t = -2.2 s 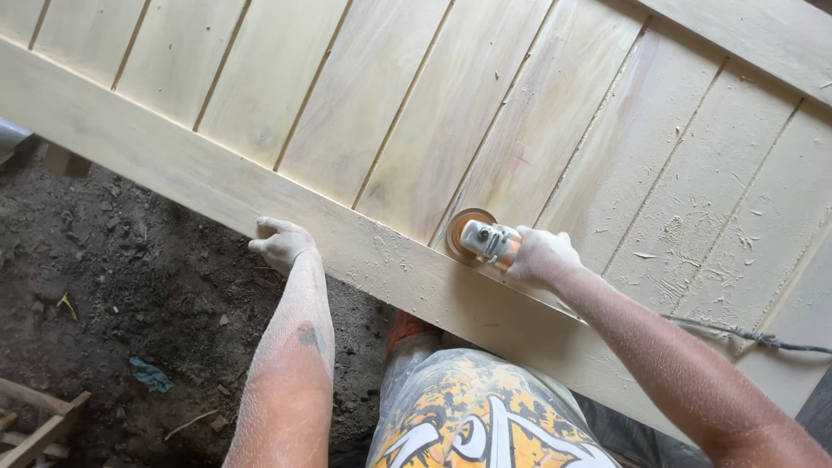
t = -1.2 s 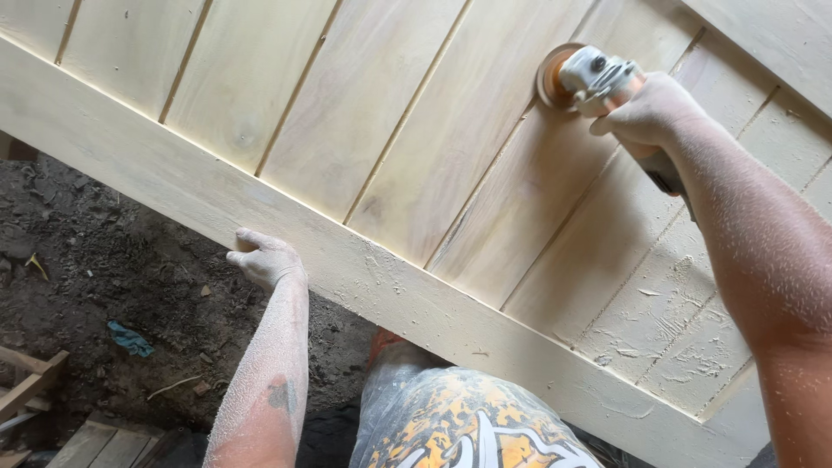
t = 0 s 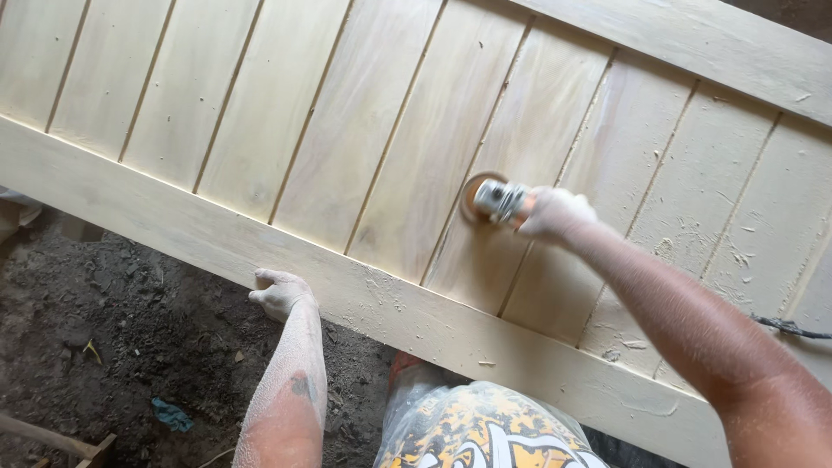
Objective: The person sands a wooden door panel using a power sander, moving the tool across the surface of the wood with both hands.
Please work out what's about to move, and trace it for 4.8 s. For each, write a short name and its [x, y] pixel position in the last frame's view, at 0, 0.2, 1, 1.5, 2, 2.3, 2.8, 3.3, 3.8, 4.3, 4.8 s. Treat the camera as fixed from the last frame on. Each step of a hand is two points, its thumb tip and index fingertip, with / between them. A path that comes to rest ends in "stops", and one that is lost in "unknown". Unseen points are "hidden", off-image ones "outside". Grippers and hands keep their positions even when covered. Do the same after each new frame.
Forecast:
orange corded power sander: [516, 207] [543, 151] [574, 151] [527, 276] [597, 167] [624, 151] [627, 366] outside outside outside outside
left hand: [258, 273]/[257, 291] [259, 273]/[257, 292] [256, 272]/[254, 293] [258, 271]/[256, 289] [258, 273]/[253, 293] [260, 273]/[259, 290] [444, 326]/[422, 298] outside outside outside outside
right hand: [508, 227]/[527, 215] [539, 182]/[552, 164] [558, 178]/[577, 170] [526, 299]/[533, 274] [584, 197]/[591, 175] [597, 170]/[611, 154] [603, 377]/[605, 350] outside/[657, 453] outside outside outside

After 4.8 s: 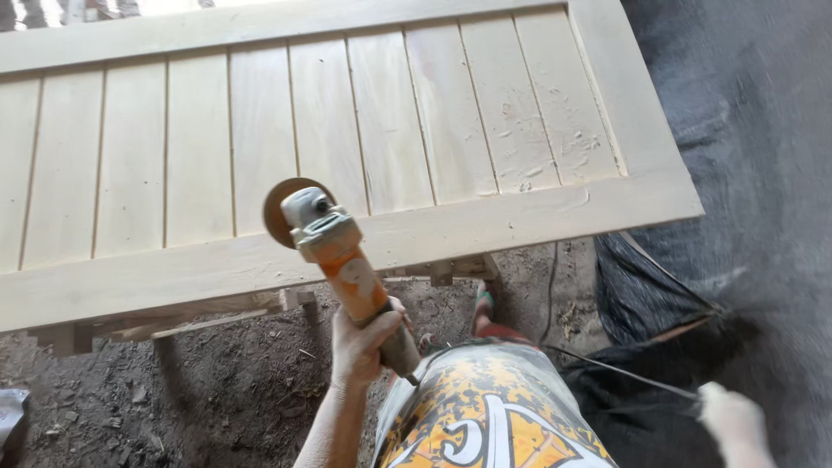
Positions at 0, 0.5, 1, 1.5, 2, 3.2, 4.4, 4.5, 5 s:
orange corded power sander: [348, 276] [440, 196] [492, 144] [474, 146] [437, 172] [411, 129] [402, 148] [404, 160] [386, 178]
left hand: [398, 315]/[389, 295] [492, 235]/[477, 219] [533, 189]/[503, 172] [408, 196]/[403, 191] [313, 176]/[276, 171] [310, 174]/[276, 169] stops
right hand: [701, 321]/[714, 315] [565, 188]/[557, 182] [489, 142]/[481, 140] [466, 165]/[470, 152] [436, 185]/[442, 170] [408, 140]/[419, 137] [402, 162]/[405, 156] [404, 174]/[406, 166] [387, 191]/[390, 181]

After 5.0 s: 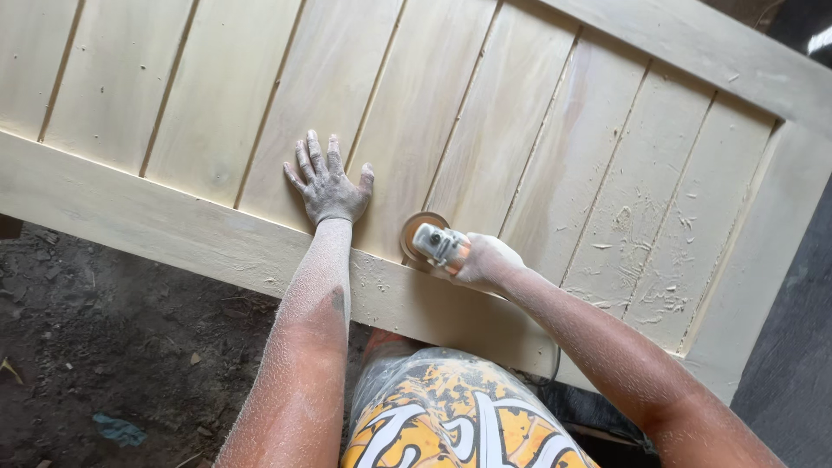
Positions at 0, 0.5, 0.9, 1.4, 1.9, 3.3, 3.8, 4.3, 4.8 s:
orange corded power sander: [452, 254] [511, 289] [482, 281] [515, 276] [570, 161] [545, 96] [535, 111] [525, 109] [506, 142]
right hand: [446, 276]/[454, 256] [505, 313]/[504, 289] [475, 303]/[480, 285] [512, 298]/[520, 283] [552, 168]/[558, 159] [526, 112]/[538, 98] [520, 128]/[527, 111] [511, 127]/[520, 111] [502, 165]/[506, 149]

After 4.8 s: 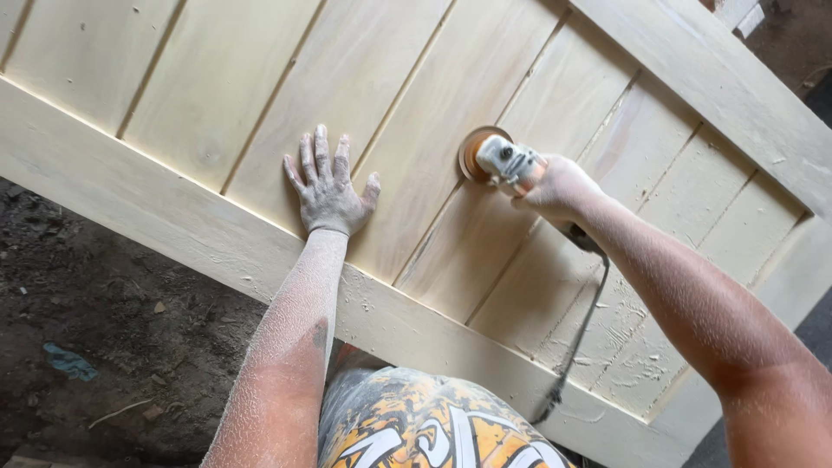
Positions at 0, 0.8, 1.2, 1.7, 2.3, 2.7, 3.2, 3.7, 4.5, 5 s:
orange corded power sander: [528, 177] [605, 83] [637, 103] [645, 112] [635, 105] [623, 153] [553, 236] [630, 139] [577, 141] [542, 176]
right hand: [518, 202]/[526, 182] [575, 99]/[594, 83] [612, 118]/[630, 105] [619, 125]/[636, 115] [609, 118]/[626, 104] [597, 168]/[611, 158] [546, 258]/[545, 241] [606, 148]/[621, 135] [555, 163]/[558, 146] [534, 200]/[538, 187]

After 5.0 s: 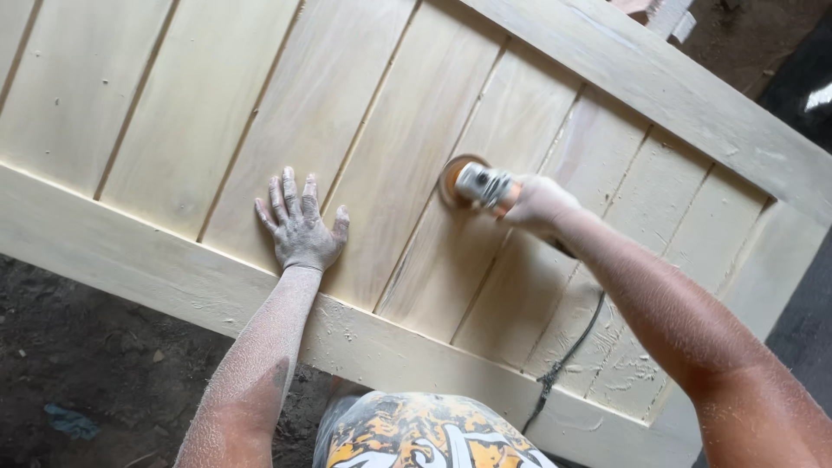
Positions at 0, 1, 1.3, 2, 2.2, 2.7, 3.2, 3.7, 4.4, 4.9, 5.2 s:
orange corded power sander: [503, 198] [505, 269] [512, 283] [570, 118] [546, 102] [622, 156] [537, 88] [602, 144] [522, 289] [581, 142] [558, 115]
right hand: [498, 221]/[501, 208] [493, 291]/[492, 274] [503, 304]/[504, 282] [544, 128]/[561, 111] [522, 109]/[544, 93] [595, 165]/[609, 152] [512, 104]/[530, 89] [578, 157]/[589, 147] [507, 309]/[508, 291] [560, 154]/[573, 139] [534, 129]/[545, 114]

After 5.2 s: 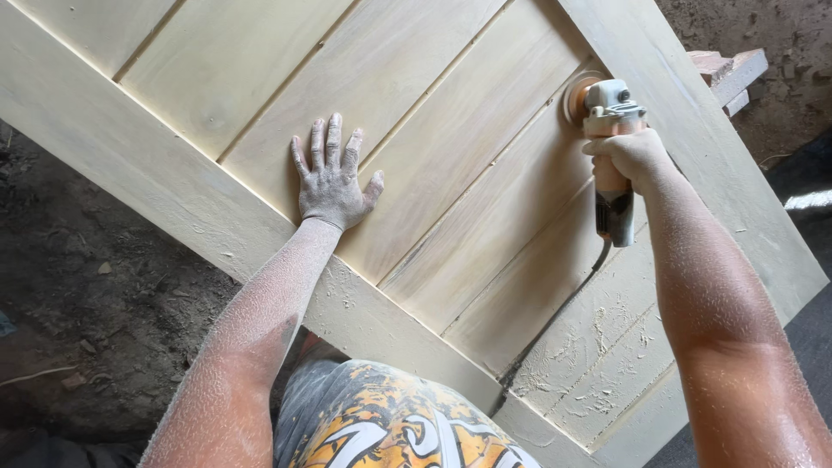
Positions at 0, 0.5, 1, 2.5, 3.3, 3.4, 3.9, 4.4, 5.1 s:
orange corded power sander: [612, 149] [486, 261] [552, 204] [492, 275] [428, 326] [435, 329] [549, 294] [611, 172] [461, 305]
right hand: [587, 155]/[599, 145] [467, 276]/[472, 255] [530, 222]/[539, 208] [480, 295]/[488, 285] [410, 339]/[423, 314] [418, 348]/[430, 324] [532, 303]/[541, 290] [586, 165]/[602, 154] [455, 324]/[460, 300]

